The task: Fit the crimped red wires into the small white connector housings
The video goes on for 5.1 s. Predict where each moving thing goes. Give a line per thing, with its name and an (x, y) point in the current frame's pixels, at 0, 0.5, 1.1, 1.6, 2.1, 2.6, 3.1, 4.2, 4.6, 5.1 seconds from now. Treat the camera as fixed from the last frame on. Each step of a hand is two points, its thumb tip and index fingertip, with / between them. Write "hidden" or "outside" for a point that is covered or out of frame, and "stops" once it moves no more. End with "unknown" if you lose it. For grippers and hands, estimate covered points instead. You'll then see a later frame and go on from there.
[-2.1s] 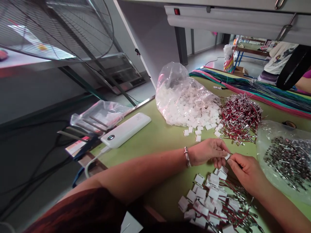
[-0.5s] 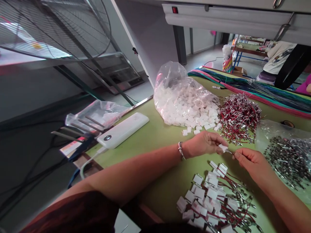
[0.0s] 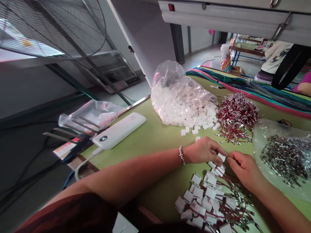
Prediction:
small white connector housing: (222, 157) (219, 163) (216, 170) stops
crimped red wire: (228, 157) (237, 174) (229, 178) stops
crimped red wire: hidden hidden (225, 143) (219, 136) (218, 135) (218, 134) (221, 141) (225, 146) (226, 148) (229, 155)
left hand: (223, 164)/(228, 159) (228, 171)/(226, 175) (222, 144)/(224, 145) (216, 139)/(215, 143) (220, 134)/(218, 134) (219, 131)/(216, 133) (221, 135)/(220, 135) (226, 147)/(223, 155) (224, 149)/(224, 158) (217, 132)/(216, 136)
right hand: (228, 158)/(230, 167) (236, 139)/(238, 141) (238, 145)/(236, 148) (262, 141)/(265, 143) (271, 143)/(269, 145) (280, 143)/(275, 145) (234, 152)/(229, 154) (229, 151)/(226, 152) (230, 153)/(226, 155) (233, 156)/(231, 161)

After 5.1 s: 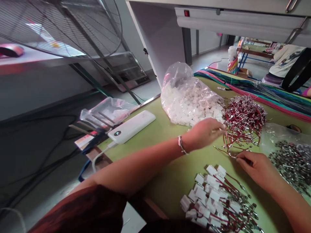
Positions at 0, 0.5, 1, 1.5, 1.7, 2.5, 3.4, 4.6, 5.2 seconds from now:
small white connector housing: hidden hidden (218, 142) (225, 147) (226, 146) (222, 170) (221, 165) stops
crimped red wire: (234, 157) (223, 155) (234, 153) (234, 152) (234, 151) (233, 176) stops
crimped red wire: hidden hidden hidden hidden hidden hidden (225, 147) (229, 150) (234, 151)
crimped red wire: hidden hidden hidden hidden hidden (243, 151) (238, 157) stops
left hand: (223, 134)/(223, 138) (210, 144)/(207, 141) (222, 141)/(223, 139) (230, 143)/(225, 147) (231, 144)/(227, 148) (228, 167)/(226, 171) (228, 142)/(224, 147) (230, 143)/(224, 153) (234, 152)/(233, 156)
right hand: (238, 159)/(236, 164) (228, 158)/(227, 160) (237, 155)/(235, 158) (240, 155)/(238, 159) (239, 156)/(238, 160) (251, 150)/(248, 151) (263, 148)/(262, 152) (272, 154)/(272, 156) (243, 153)/(238, 152)

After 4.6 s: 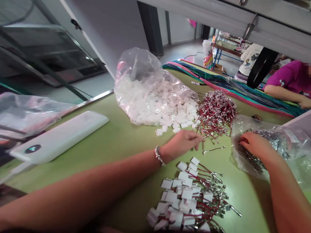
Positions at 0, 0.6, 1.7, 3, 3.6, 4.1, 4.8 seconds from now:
small white connector housing: hidden hidden hidden (202, 144) (205, 152) (194, 165) (194, 162)
small white connector housing: hidden hidden hidden hidden hidden (190, 133) (199, 142)
crimped red wire: (203, 146) (208, 146) (208, 148) (211, 146) (210, 151) (207, 170) (205, 169)
crimped red wire: (214, 150) (214, 150) (214, 150) (214, 150) (211, 151) (208, 152) (215, 144)
left hand: (203, 139)/(198, 150) (207, 146)/(206, 151) (205, 149)/(203, 149) (203, 141)/(203, 142) (208, 150)/(205, 151) (200, 174)/(195, 176) (194, 136)/(194, 138)
right hand: (242, 143)/(242, 144) (216, 146)/(212, 146) (214, 152)/(206, 148) (214, 147)/(212, 150) (209, 153)/(211, 160) (213, 151)/(212, 153) (216, 146)/(215, 148)

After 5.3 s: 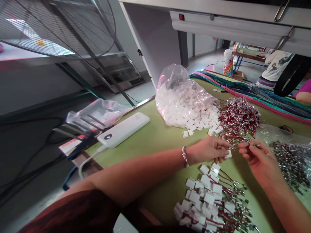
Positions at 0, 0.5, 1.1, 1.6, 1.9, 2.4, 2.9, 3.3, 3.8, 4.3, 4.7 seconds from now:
small white connector housing: (228, 154) (223, 156) (223, 151) (226, 155) (225, 155) (224, 158) (217, 166) stops
crimped red wire: (242, 146) (235, 153) (231, 156) (232, 153) (230, 152) (230, 154) (228, 175) stops
crimped red wire: hidden hidden hidden hidden hidden hidden (229, 149) (228, 149) (230, 151) (227, 165) (228, 162)
left hand: (229, 152)/(233, 150) (227, 152)/(227, 156) (228, 149)/(227, 152) (230, 153)/(230, 154) (228, 153)/(227, 154) (228, 155)/(228, 156) (224, 150)/(231, 150) (227, 148)/(229, 153) (229, 153)/(225, 160) (218, 163)/(218, 165) (222, 163)/(219, 166)
right hand: (249, 145)/(250, 145) (237, 155)/(229, 151) (234, 156)/(231, 161) (233, 157)/(231, 163) (231, 156)/(231, 163) (230, 156)/(229, 165) (253, 152)/(254, 158) (260, 154)/(262, 158) (234, 154)/(231, 154) (229, 165)/(234, 175) (229, 162)/(231, 173)

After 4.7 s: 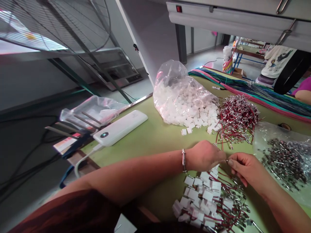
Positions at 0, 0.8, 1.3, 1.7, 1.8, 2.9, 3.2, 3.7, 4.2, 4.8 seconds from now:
crimped red wire: (227, 160) (223, 170) (232, 149) (233, 148) (236, 145) (231, 151) (228, 161) (233, 146) (231, 155) (230, 147)
left hand: (221, 161)/(218, 163) (228, 153)/(222, 153) (207, 129)/(216, 129) (197, 116)/(207, 115) (206, 121)/(216, 122) (227, 149)/(224, 155) (225, 163)/(222, 167) (226, 144)/(228, 149) (224, 153)/(224, 157) (227, 145)/(223, 153)
right hand: (228, 160)/(230, 171) (225, 169)/(238, 185) (235, 152)/(235, 158) (237, 150)/(236, 156) (242, 147)/(238, 147) (236, 152)/(236, 160) (233, 157)/(233, 164) (237, 147)/(235, 158) (235, 156)/(239, 167) (236, 152)/(232, 153)

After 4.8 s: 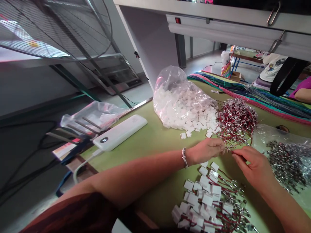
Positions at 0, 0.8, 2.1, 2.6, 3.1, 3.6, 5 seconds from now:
crimped red wire: (229, 150) (233, 160) (232, 145) (220, 136) (225, 147) (227, 150) (225, 153)
left hand: (226, 147)/(222, 156) (229, 162)/(228, 170) (232, 144)/(229, 146) (223, 135)/(220, 144) (225, 148)/(225, 156) (226, 151)/(227, 157) (223, 148)/(223, 150)
right hand: (235, 155)/(231, 156) (237, 156)/(237, 165) (240, 148)/(232, 149) (260, 151)/(259, 153) (244, 151)/(243, 152) (234, 155)/(230, 155) (232, 158)/(226, 158)

